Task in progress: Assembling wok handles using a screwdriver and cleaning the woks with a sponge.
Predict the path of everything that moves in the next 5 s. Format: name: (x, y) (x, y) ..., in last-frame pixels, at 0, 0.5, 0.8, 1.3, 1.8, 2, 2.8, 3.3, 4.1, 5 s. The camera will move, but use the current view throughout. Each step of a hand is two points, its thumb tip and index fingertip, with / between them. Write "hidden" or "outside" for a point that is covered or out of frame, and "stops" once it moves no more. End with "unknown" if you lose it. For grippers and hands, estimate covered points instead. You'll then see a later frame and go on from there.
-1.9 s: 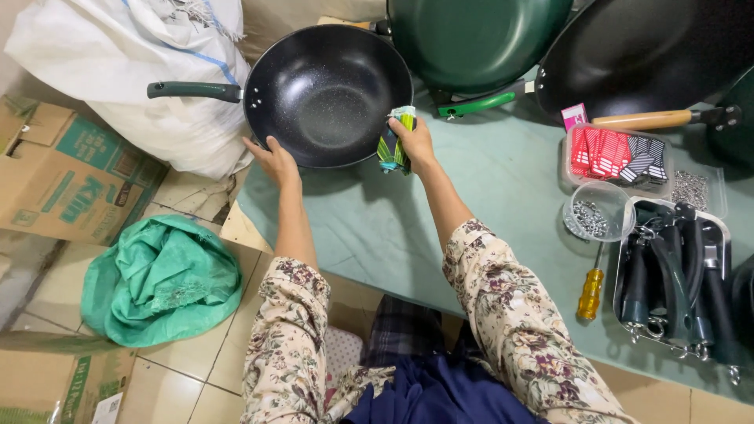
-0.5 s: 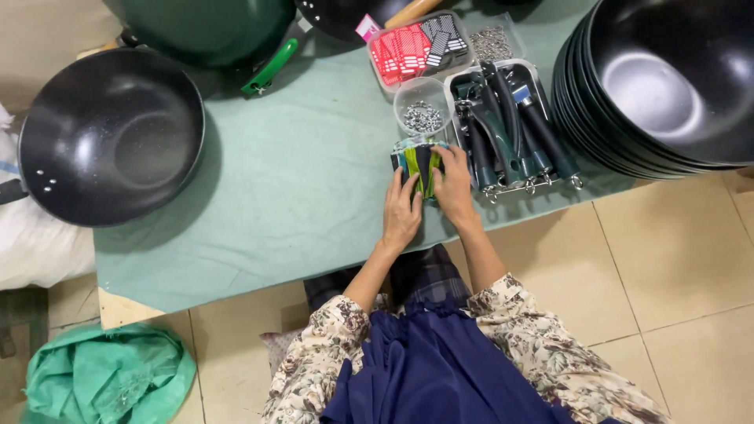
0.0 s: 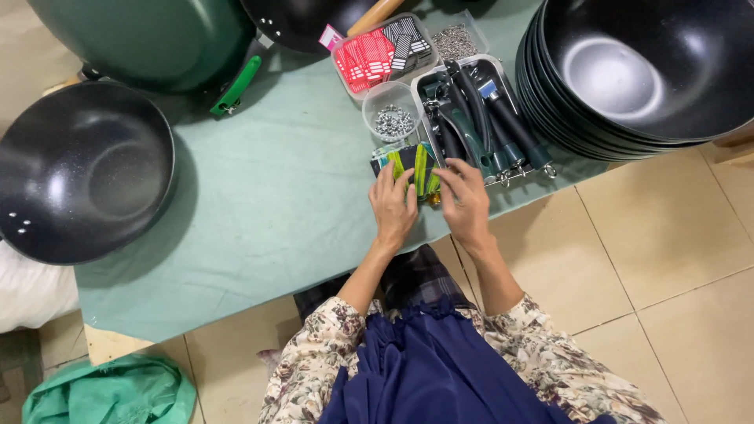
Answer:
green wok body with black interior: (654, 59) (654, 59) (660, 48) (668, 45) (644, 8) (572, 14) (360, 95) (294, 113) (263, 230) (291, 205)
left hand: (412, 186)/(412, 170) (525, 103)/(517, 79) (575, 92)/(545, 73) (571, 86)/(549, 68) (512, 71)/(497, 48) (439, 108)/(431, 79) (352, 216)/(353, 198) (387, 219)/(368, 186) (328, 270)/(327, 255) (234, 271)/(237, 269)
right hand: (442, 179)/(435, 170) outside (736, 103)/(742, 103) (748, 110)/outside outside (692, 44)/(703, 25) (426, 69)/(415, 28) (323, 105)/(296, 66) (221, 309)/(197, 308) (386, 185)/(380, 197)

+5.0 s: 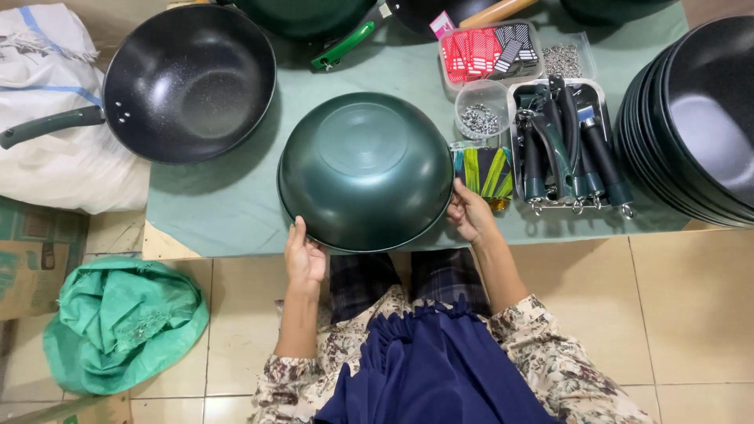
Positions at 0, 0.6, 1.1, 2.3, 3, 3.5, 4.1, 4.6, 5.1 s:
green and black striped sponge: (484, 174) (484, 174) (484, 174) (425, 204) (385, 222) (385, 224) (393, 216) stops
green wok body with black interior: (366, 171) (374, 141) (376, 132) stops
black handle with metal bracket: hidden hidden hidden hidden hidden hidden (565, 149) (571, 146) (422, 115)
left hand: (296, 215)/(299, 214) (301, 172)/(293, 168) (351, 205)/(333, 199) (351, 201)/(354, 201) (348, 203)/(348, 200) (361, 209)/(342, 206) (491, 188)/(499, 173) (560, 169)/(561, 154) (433, 154)/(433, 132)
right hand: (457, 180)/(447, 190) (411, 207)/(406, 215) (409, 202)/(405, 207) (429, 205)/(435, 187) (389, 213)/(398, 203) (392, 210)/(396, 208) (539, 178)/(541, 168) (567, 177)/(580, 160) (447, 153)/(440, 141)

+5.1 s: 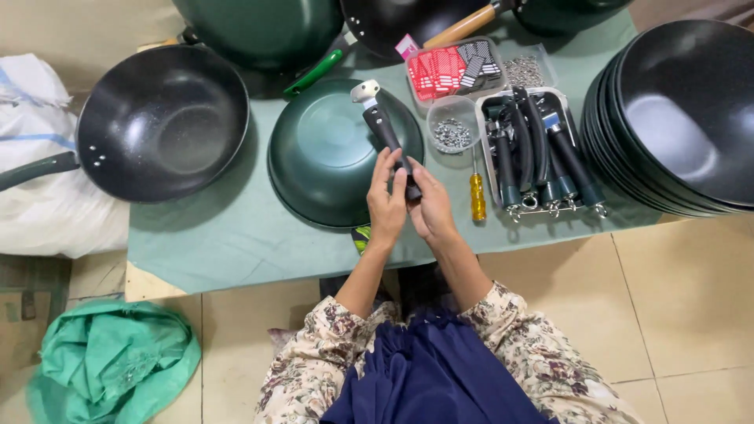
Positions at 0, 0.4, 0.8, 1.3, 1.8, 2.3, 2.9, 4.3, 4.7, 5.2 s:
black handle with metal bracket: (385, 135) (339, 139) (336, 137) (344, 131) (344, 131) (344, 131) (344, 131) (327, 171) (346, 203) (384, 246)
left hand: (400, 172)/(398, 150) (357, 163)/(353, 145) (354, 161)/(347, 144) (393, 140)/(388, 120) (443, 130)/(442, 125) (447, 116)/(439, 112) (439, 110)/(433, 107) (345, 203)/(330, 175) (360, 237)/(353, 216) (323, 239)/(322, 236)
right hand: (416, 169)/(408, 157) (364, 164)/(359, 153) (362, 172)/(356, 160) (458, 130)/(450, 122) (455, 127)/(453, 127) (446, 119)/(447, 125) (451, 130)/(454, 131) (378, 162)/(369, 158) (351, 198)/(349, 207) (389, 243)/(388, 248)

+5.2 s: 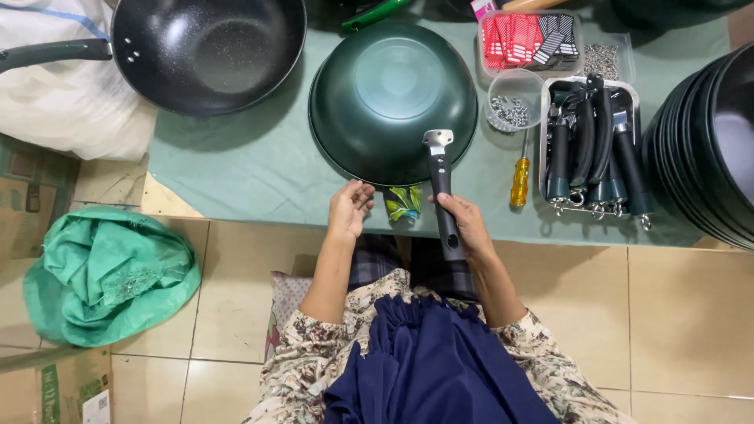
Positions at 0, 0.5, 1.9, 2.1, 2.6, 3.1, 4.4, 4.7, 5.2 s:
green wok body with black interior: (394, 104) (393, 92) (394, 99) (395, 98) (395, 99) (394, 100) (395, 87) stops
black handle with metal bracket: (443, 194) (449, 226) (417, 224) (417, 223) (421, 219) (419, 221) (417, 210) stops
left hand: (361, 182)/(358, 180) (396, 165)/(365, 154) (404, 173)/(407, 169) (404, 170)/(406, 163) (410, 161)/(408, 151) (405, 167)/(404, 159) (403, 154)/(402, 150) (405, 153)/(403, 147) (407, 150)/(406, 144)
right hand: (440, 196)/(435, 201) (445, 226)/(439, 236) (408, 221)/(408, 233) (409, 222)/(408, 235) (414, 222)/(411, 231) (409, 221)/(409, 236) (448, 185)/(443, 162) (443, 181)/(441, 167) (421, 154)/(421, 142)

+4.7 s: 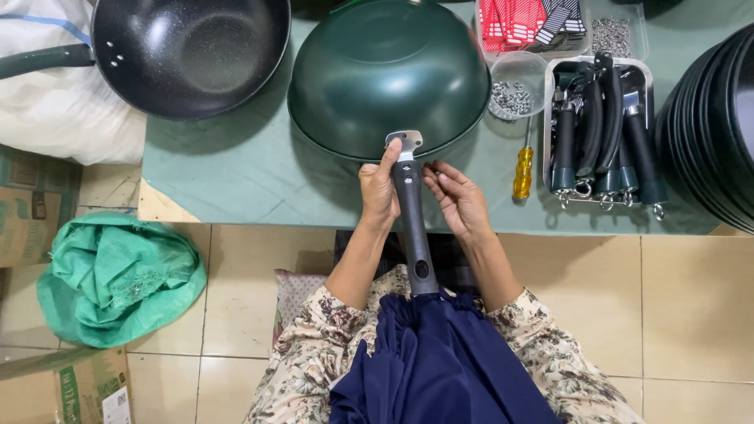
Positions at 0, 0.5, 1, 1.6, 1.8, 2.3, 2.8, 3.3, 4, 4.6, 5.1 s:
green and black striped sponge: hidden hidden hidden hidden hidden hidden hidden hidden (500, 152) (514, 148) (515, 156)
small silver screws and nuts: (438, 177) hidden hidden hidden hidden hidden hidden hidden hidden hidden (467, 140)
left hand: (399, 152)/(397, 146) (400, 149)/(399, 142) (397, 153)/(396, 147) (398, 149)/(398, 147) (397, 154)/(399, 160) (399, 151)/(402, 159) (397, 149)/(401, 156) (395, 146)/(398, 162) stops
right hand: (440, 179)/(438, 164) (417, 151)/(416, 138) (413, 132)/(410, 115) (420, 131)/(414, 114) (424, 137)/(419, 119) (426, 164)/(420, 152) (420, 151)/(413, 146) (407, 178)/(416, 178) (457, 162)/(471, 140) (495, 156)/(504, 137) (475, 147)/(465, 130)

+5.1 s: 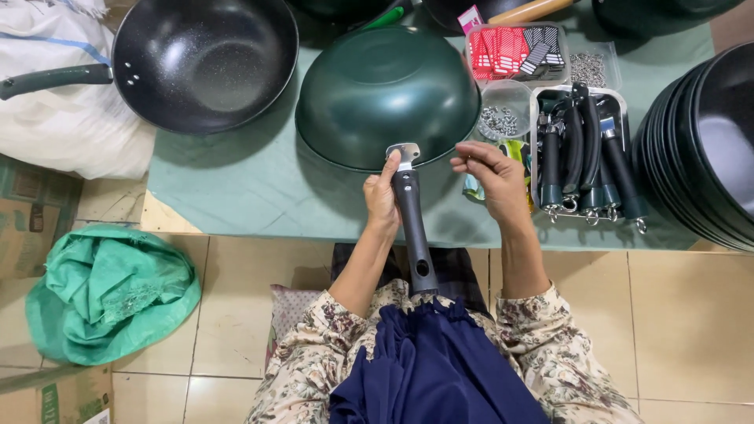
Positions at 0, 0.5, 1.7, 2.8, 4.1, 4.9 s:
small silver screws and nuts: (462, 155) (415, 145) hidden hidden hidden hidden
left hand: (399, 156)/(399, 177) (397, 154)/(398, 172) (398, 155)/(399, 167) (399, 150)/(405, 157) stops
right hand: (469, 163)/(460, 147) (414, 150)/(412, 128) (403, 149)/(402, 138) (404, 146)/(404, 146) (412, 148)/(411, 143) (413, 148)/(424, 150)

